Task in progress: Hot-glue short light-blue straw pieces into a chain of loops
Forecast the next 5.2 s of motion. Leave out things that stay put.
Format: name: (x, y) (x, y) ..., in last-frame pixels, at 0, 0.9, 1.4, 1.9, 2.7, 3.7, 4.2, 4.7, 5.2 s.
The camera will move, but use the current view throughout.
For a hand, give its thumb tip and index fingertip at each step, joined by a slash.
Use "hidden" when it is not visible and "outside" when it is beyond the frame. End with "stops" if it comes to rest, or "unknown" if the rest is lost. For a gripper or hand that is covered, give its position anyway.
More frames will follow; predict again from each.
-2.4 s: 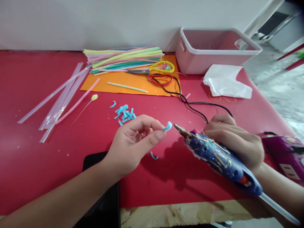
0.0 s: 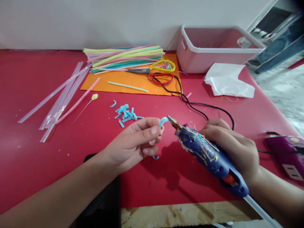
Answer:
left hand: (166, 128)/(158, 132) (166, 127)/(158, 127) (167, 128)/(160, 126) (167, 128)/(160, 126) (169, 129)/(161, 128) (171, 128)/(161, 128) (172, 128)/(161, 127) (170, 128)/(160, 127) (169, 127)/(160, 129)

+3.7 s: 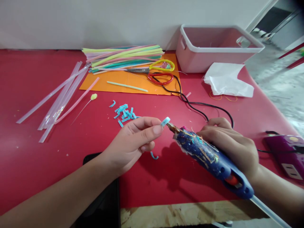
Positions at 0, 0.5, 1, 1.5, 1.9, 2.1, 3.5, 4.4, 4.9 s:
blue hot glue gun: (211, 158) (210, 158) (212, 157) (212, 156) (212, 156) (213, 156) (211, 155) (180, 127) (180, 127)
short light-blue straw piece: (165, 121) (165, 121) (165, 121) (164, 121) (164, 120) (165, 121) (163, 120) (184, 151) (188, 162)
left hand: (170, 128)/(160, 128) (172, 128)/(161, 127) (169, 128)/(160, 127) (168, 127)/(160, 129) (167, 127)/(158, 133) (167, 127)/(159, 132) (165, 126)/(157, 132) (186, 155)/(176, 158) (184, 160)/(184, 164)
right hand: (199, 143)/(195, 144) (198, 143)/(194, 144) (201, 144)/(197, 144) (200, 145)/(196, 143) (200, 146)/(195, 145) (197, 146)/(193, 143) (198, 148)/(194, 143) (190, 159)/(184, 146) (190, 157)/(189, 162)

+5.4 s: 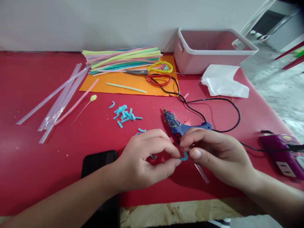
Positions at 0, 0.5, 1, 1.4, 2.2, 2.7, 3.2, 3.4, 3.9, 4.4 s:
short light-blue straw piece: (184, 157) (184, 156) (164, 133) (147, 147) stops
short light-blue straw piece: hidden hidden hidden hidden hidden (166, 128) (173, 141) (175, 139) (179, 142) (175, 146)
left hand: (181, 160)/(179, 162) (177, 156)/(178, 159) (160, 138)/(160, 140) (142, 141)/(147, 145) (133, 117)/(135, 117) (162, 129)/(162, 128) (172, 143)/(171, 142) (171, 142)/(170, 143) (170, 148)/(170, 151) (172, 151)/(168, 156)
right hand: (185, 153)/(183, 150) (183, 160)/(181, 152) (195, 140)/(187, 136) (196, 136)/(191, 133) (195, 133)/(189, 132) (190, 138)/(185, 132) (181, 139)/(178, 140) (182, 137)/(180, 138) (178, 141)/(180, 141) (180, 143)/(181, 143)

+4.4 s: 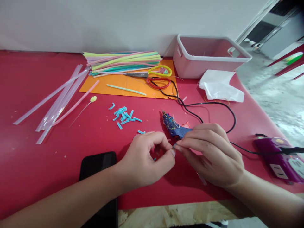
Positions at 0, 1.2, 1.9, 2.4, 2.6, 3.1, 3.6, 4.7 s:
blue hot glue gun: (175, 129) (175, 129) (175, 129) (175, 129) (175, 129) (175, 129) (175, 129) (209, 154)
short light-blue straw piece: (174, 148) (174, 139) (178, 147) (183, 151) (184, 150) (186, 159) (156, 116) (164, 126)
left hand: (171, 153)/(167, 158) (174, 147)/(168, 153) (170, 151)/(171, 154) (176, 151)/(179, 150) (179, 155)/(180, 151) (188, 156)/(177, 166) (155, 118)/(155, 129) (162, 133)/(158, 141)
right hand: (179, 145)/(180, 145) (186, 140)/(182, 137) (182, 147)/(184, 148) (192, 153)/(190, 157) (194, 152)/(191, 155) (193, 159)/(191, 163) (197, 134)/(183, 122) (199, 144)/(194, 142)

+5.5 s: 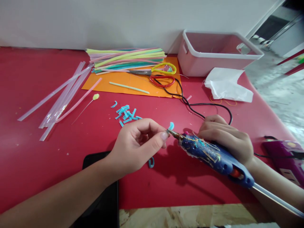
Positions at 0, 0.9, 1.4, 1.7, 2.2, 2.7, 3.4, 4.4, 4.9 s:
blue hot glue gun: (213, 156) (215, 156) (217, 157) (218, 157) (219, 157) (220, 156) (216, 157) (216, 157) (235, 157)
left hand: (167, 135)/(164, 142) (169, 133)/(169, 135) (168, 132)/(169, 136) (168, 132)/(169, 135) (168, 134)/(169, 136) (168, 134)/(169, 138) (168, 134)/(167, 138) (169, 134)/(169, 138) (168, 133)/(165, 139)
right hand: (202, 146)/(197, 143) (203, 145)/(199, 144) (203, 143)/(199, 144) (204, 144)/(200, 144) (205, 143)/(200, 144) (204, 141)/(202, 143) (204, 144)/(200, 144) (202, 144)/(199, 144) (208, 140)/(207, 141)

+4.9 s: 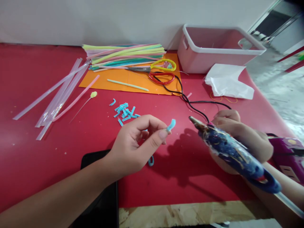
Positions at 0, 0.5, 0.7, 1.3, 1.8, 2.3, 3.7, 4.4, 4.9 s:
blue hot glue gun: (236, 155) (216, 156) (217, 156) (216, 156) (219, 153) (220, 159) (222, 158) (222, 157) (220, 155)
short light-blue straw piece: (171, 125) (172, 125) (173, 125) (172, 125) (172, 127) (172, 126) (173, 131) stops
right hand: (208, 138)/(208, 139) (205, 141)/(199, 142) (205, 141)/(199, 142) (205, 142)/(200, 142) stops

